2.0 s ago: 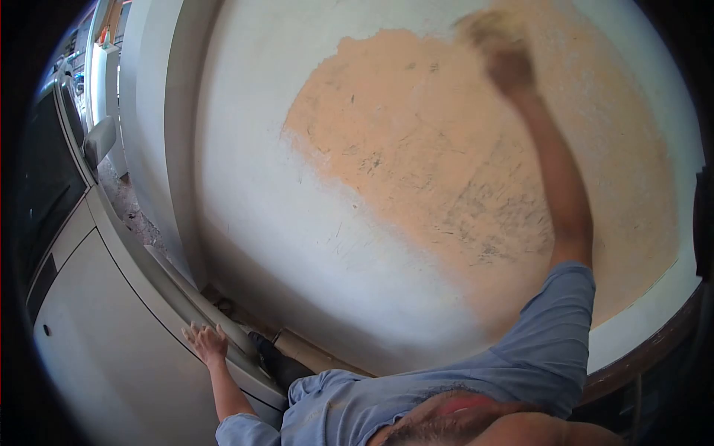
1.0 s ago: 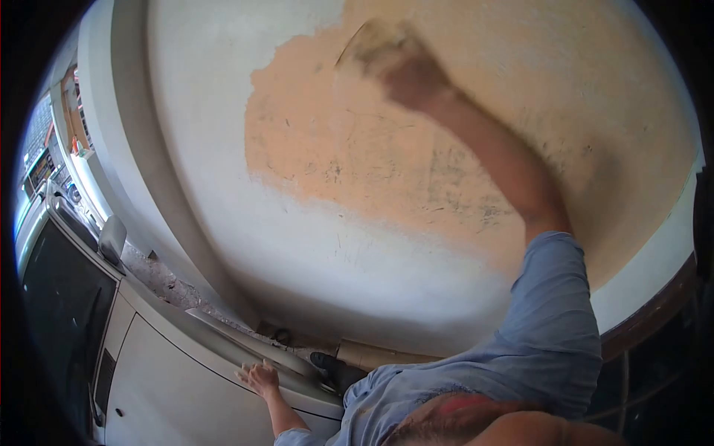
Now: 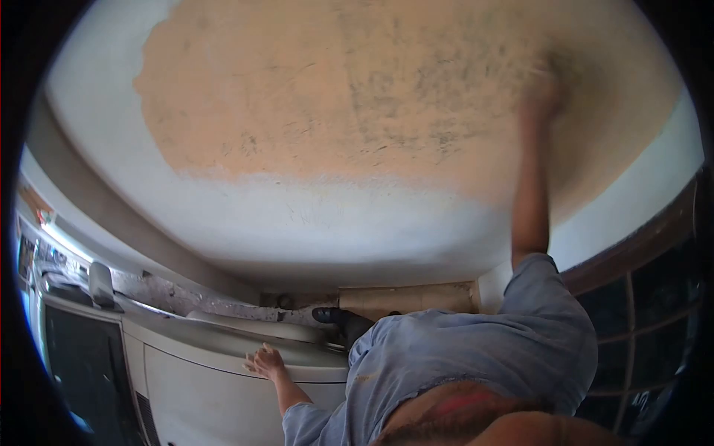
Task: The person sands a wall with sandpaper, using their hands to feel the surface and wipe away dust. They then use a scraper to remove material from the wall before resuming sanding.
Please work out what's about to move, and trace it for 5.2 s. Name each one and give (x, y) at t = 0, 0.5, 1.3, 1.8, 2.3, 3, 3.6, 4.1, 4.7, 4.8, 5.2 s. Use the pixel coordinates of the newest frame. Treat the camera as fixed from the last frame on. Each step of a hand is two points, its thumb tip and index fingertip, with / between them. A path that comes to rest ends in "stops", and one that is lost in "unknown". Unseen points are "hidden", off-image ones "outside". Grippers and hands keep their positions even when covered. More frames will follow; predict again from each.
folded reddish-brown sandpaper: (544, 69) (570, 128) (515, 94) (573, 87) (572, 86) (569, 84) (520, 108) (495, 53) (382, 98) (364, 107) hidden
left hand: (265, 345)/(266, 352) (266, 346)/(266, 351) (267, 346)/(267, 352) (266, 346)/(267, 353) (263, 347)/(263, 353) (264, 344)/(263, 350) (265, 343)/(262, 348) (263, 344)/(262, 348) (264, 344)/(263, 349) (264, 344)/(262, 349) (241, 262)/(226, 253)
right hand: (512, 80)/(517, 67) (550, 128)/(553, 119) (493, 109)/(490, 91) (554, 91)/(560, 76) (578, 87)/(580, 78) (555, 96)/(561, 83) (492, 123)/(498, 111) (470, 68)/(480, 46) (382, 34)/(380, 14) (356, 123)/(348, 107) outside

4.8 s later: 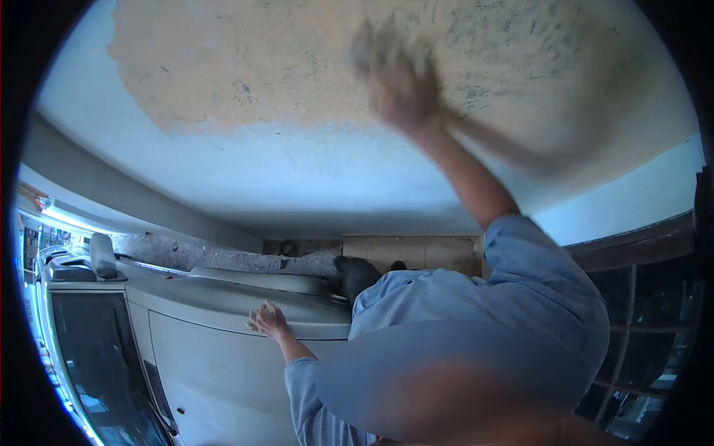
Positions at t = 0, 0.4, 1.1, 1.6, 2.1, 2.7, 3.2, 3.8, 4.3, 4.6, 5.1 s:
folded reddish-brown sandpaper: (382, 49) hidden hidden hidden hidden hidden outside (554, 27) (617, 68) (589, 105) (639, 89)
left hand: (266, 302)/(265, 307) (240, 221)/(224, 212) (280, 57)/(252, 28) unknown

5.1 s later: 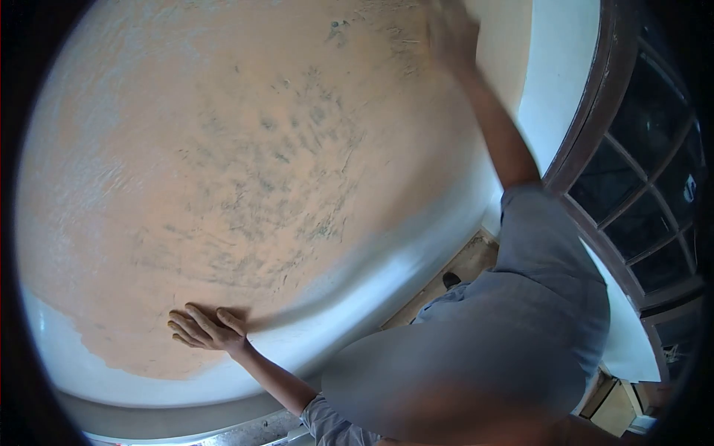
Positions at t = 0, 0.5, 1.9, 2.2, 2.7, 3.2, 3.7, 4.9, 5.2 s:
folded reddish-brown sandpaper: (444, 11) hidden (440, 262) (425, 273) (448, 265) (475, 185) (500, 152) (513, 178) (508, 195)
left hand: (216, 310)/(183, 305) (219, 311)/(185, 304) (339, 234)/(328, 230) (406, 198)/(403, 177) (344, 232)/(312, 254) (446, 236)/(447, 230) (389, 209)/(365, 221) (480, 177)/(479, 171) (456, 177)/(445, 169)
right hand: (428, 34)/(427, 17) (451, 6)/outside (443, 262)/(439, 268) (428, 271)/(427, 273) (447, 266)/(444, 265) (481, 189)/(474, 189) (499, 157)/(493, 149) (523, 174)/(513, 165) (517, 189)/(505, 180)

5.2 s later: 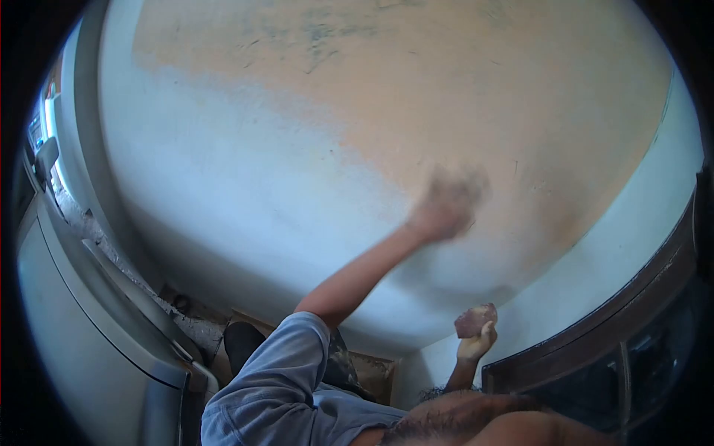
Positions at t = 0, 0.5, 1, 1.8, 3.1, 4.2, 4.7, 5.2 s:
folded reddish-brown sandpaper: (475, 320) (462, 293) (489, 260) (477, 211) (426, 236) (462, 246) (461, 28) (462, 15)
left hand: (455, 220)/(455, 196) (361, 204)/(355, 165) (157, 300)/(147, 269) (175, 308)/(170, 294) stops
right hand: (492, 321)/(487, 305) (470, 302)/(470, 290) (472, 264)/(474, 254) (489, 205)/(494, 196) (431, 234)/(439, 222) (454, 249)/(458, 231) (441, 51)/(442, 27) (419, 1)/(430, 2)

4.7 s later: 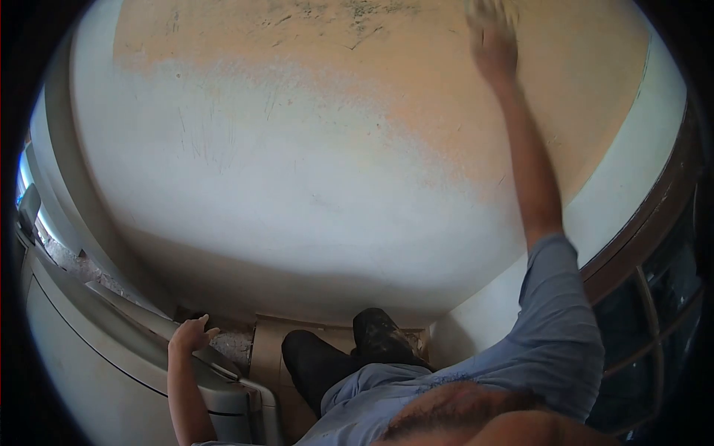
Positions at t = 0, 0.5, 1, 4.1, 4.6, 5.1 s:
folded reddish-brown sandpaper: (490, 13) (490, 2) outside (472, 28) hidden hidden
left hand: (217, 333)/(204, 316) (217, 335)/(204, 317) (212, 335)/(200, 319) (406, 40)/(403, 4) (405, 40)/outside (401, 38)/outside
right hand: (472, 32)/(471, 11) outside outside (463, 33)/(454, 18) (433, 29)/(423, 9) outside

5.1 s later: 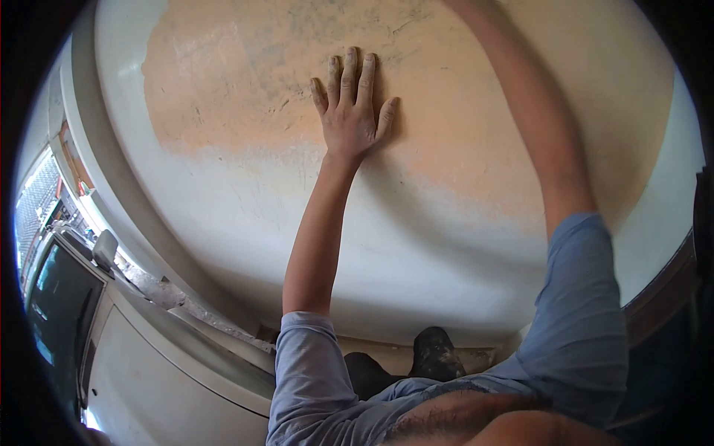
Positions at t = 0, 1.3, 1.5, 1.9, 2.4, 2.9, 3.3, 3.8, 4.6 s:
folded reddish-brown sandpaper: hidden (540, 99) (555, 66) (574, 143) (612, 105) (647, 82) (656, 118) (640, 171) (653, 63)
right hand: outside (525, 97)/(526, 69) (544, 64)/(544, 41) (564, 129)/(570, 105) (604, 102)/(611, 89) (639, 84)/(639, 81) (648, 119)/(652, 108) (634, 165)/(643, 151) (647, 64)/(649, 61)

